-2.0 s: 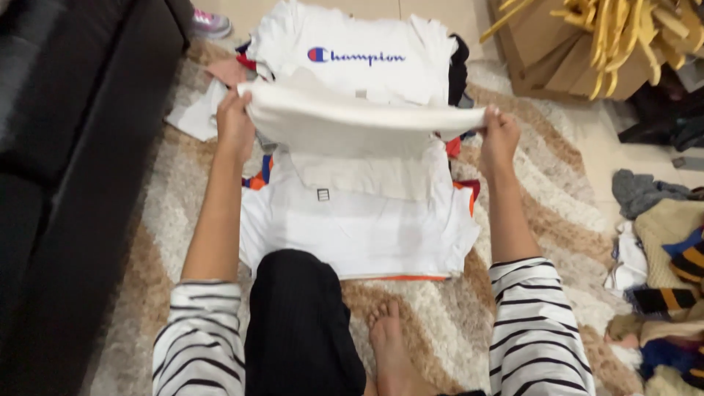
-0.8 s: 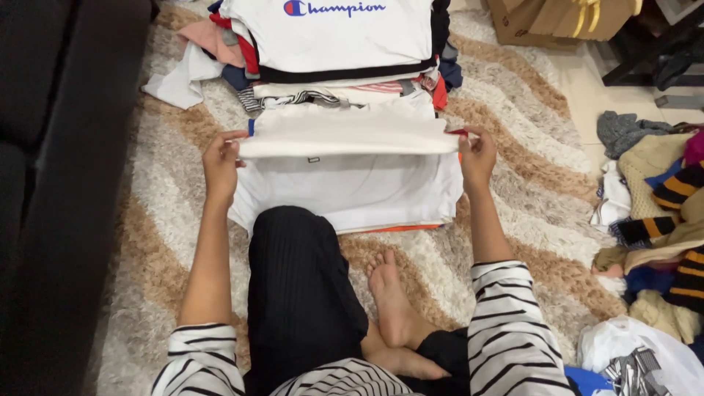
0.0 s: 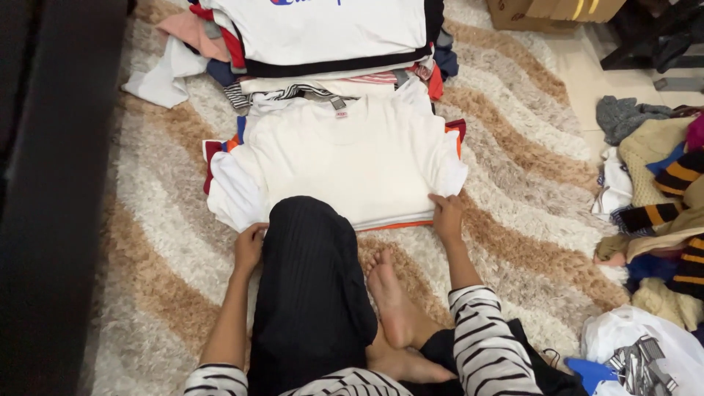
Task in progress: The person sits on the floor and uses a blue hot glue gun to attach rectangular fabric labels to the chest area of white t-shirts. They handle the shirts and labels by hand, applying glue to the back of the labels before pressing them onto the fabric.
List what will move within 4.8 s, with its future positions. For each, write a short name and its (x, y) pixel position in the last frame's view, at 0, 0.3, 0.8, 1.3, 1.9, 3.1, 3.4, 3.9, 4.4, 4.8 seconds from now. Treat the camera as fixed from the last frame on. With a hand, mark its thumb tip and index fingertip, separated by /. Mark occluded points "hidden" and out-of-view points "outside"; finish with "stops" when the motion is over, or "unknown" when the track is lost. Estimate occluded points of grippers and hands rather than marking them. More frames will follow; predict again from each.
left hand: (260, 231)/(268, 223) (265, 198)/(266, 197) (295, 158)/(286, 139) (331, 202)/(313, 202) (419, 293)/(414, 279) outside outside outside outside outside
right hand: (437, 204)/(430, 197) (429, 181)/(432, 169) (390, 160)/(405, 141) (400, 196)/(409, 177) (419, 292)/(430, 276) outside outside outside outside outside

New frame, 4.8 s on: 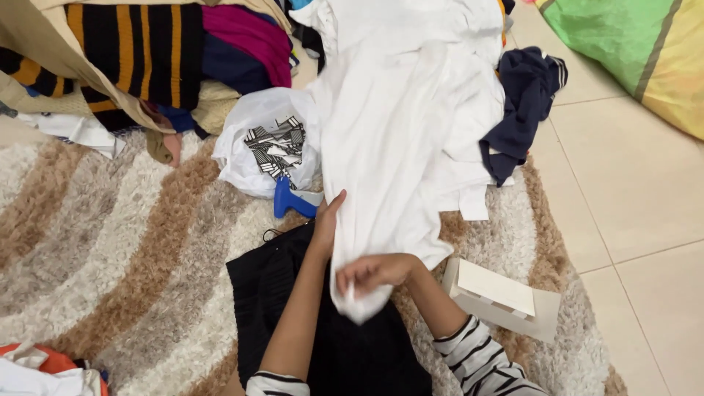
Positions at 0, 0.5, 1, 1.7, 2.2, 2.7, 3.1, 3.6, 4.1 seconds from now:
white V-neck t-shirt: (391, 160) (399, 174) (391, 198) (329, 329) outside outside outside (183, 298) (212, 378)
left hand: (342, 190)/(335, 187) (348, 206)/(342, 191) (329, 202)/(342, 207) (207, 332)/(240, 319) outside outside outside outside outside
right hand: (353, 293)/(340, 291) (427, 160)/(450, 150) (448, 164)/(438, 155) (447, 216)/(427, 212) (383, 298)/(359, 272) (301, 206)/(294, 215) (206, 125)/(214, 119) (294, 239)/(288, 237) (332, 310)/(321, 298)

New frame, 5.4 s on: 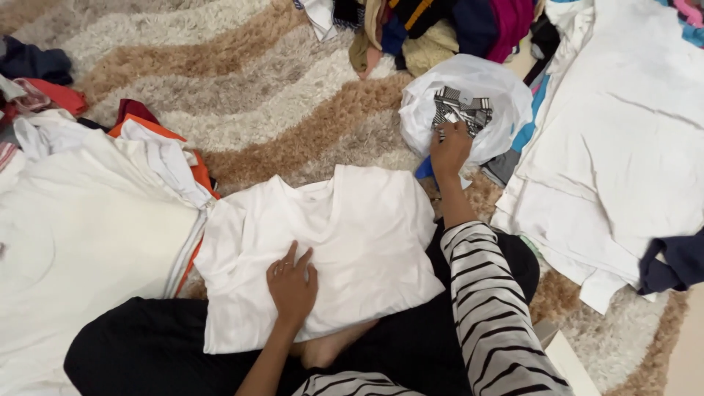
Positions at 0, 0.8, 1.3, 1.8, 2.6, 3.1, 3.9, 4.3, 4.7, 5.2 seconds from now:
black-and-white striped rectangular label: hidden (360, 224) (337, 242) (321, 246) (320, 236) (327, 229) (325, 239) (332, 225) (338, 225) (337, 231)
left hand: (309, 265)/(311, 250) (302, 191)/(311, 208) (312, 202)/(310, 203) (314, 233)/(317, 231) (308, 229)/(311, 228) (310, 231)/(311, 228) (308, 232)/(311, 230) (288, 215)/(286, 201) (271, 219)/(267, 210) (260, 193)/(262, 207)
right hand: (437, 132)/(438, 129) (371, 226)/(378, 205) (344, 230)/(340, 224) (322, 233)/(322, 222) (332, 232)/(331, 215) (337, 230)/(343, 230) (329, 241)/(339, 241) (338, 229)/(334, 219) (342, 225)/(345, 226) (338, 227)/(343, 230)

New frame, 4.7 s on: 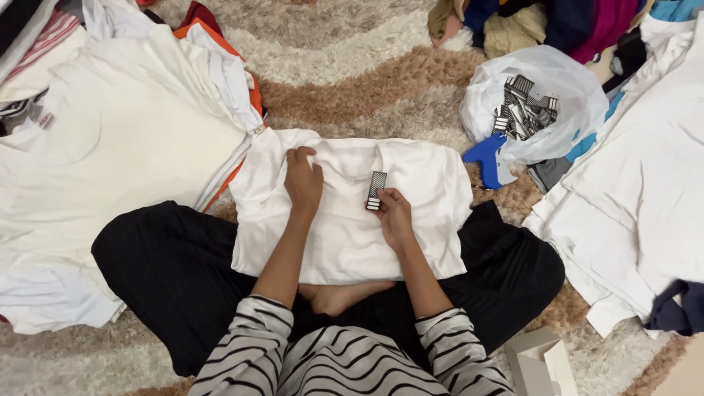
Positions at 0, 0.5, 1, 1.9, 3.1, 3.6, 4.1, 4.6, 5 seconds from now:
black-and-white striped rectangular label: (376, 190) (375, 195) (369, 198) (359, 204) stops
left hand: (314, 166)/(313, 155) (312, 137)/(308, 151) (329, 163)/(331, 152) (343, 189)/(345, 185) (350, 193)/(348, 194) (355, 192)/(353, 191) stops
right hand: (380, 191)/(382, 193) (378, 192)/(381, 197) (371, 190)/(375, 187) (353, 195)/(352, 191) (356, 193)/(358, 189) (353, 193)/(357, 188) (432, 173)/(439, 157) (472, 166)/(500, 146) (469, 167)/(497, 150)

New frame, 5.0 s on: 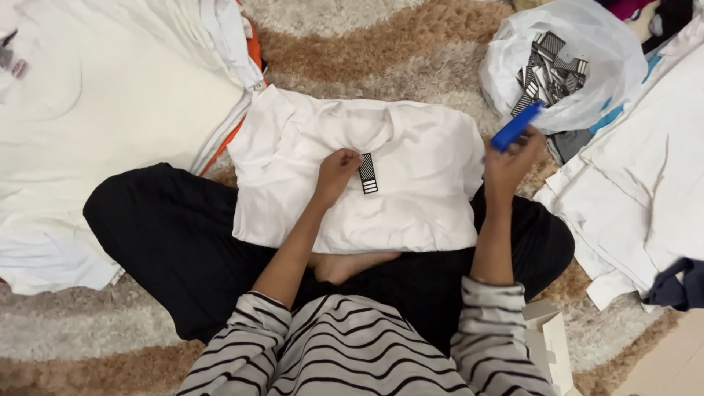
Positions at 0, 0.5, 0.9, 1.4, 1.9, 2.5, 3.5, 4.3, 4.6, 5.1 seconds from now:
blue tagging (glue) gun: (515, 129) (399, 175) (398, 173) (388, 173) (382, 170) (388, 172) stops
right hand: (488, 141)/(521, 124) (384, 174)/(384, 181) (380, 174)/(384, 178) (378, 175)/(378, 187) (371, 177)/(374, 186) (373, 173)/(386, 165) (388, 165)/(374, 169) stops

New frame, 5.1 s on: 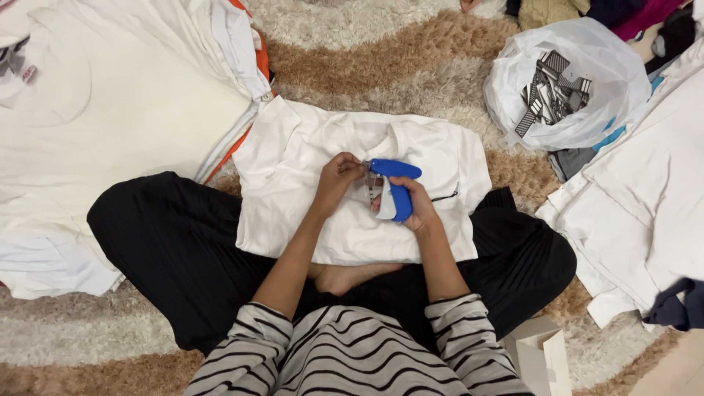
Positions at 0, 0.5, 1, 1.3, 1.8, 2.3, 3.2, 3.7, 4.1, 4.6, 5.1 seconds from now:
black-and-white striped rectangular label: (371, 184) (366, 181) (359, 180) (357, 183) (358, 182) (357, 182) stops
right hand: (396, 175)/(378, 180) (385, 181)/(378, 176) (370, 176)/(384, 173) (356, 171)/(379, 170) (360, 172)/(383, 169) (382, 172)/(373, 183) (380, 173)/(369, 178) (372, 178)/(366, 183) (366, 177)/(364, 183) (367, 174)/(363, 184) (371, 172)/(364, 180)

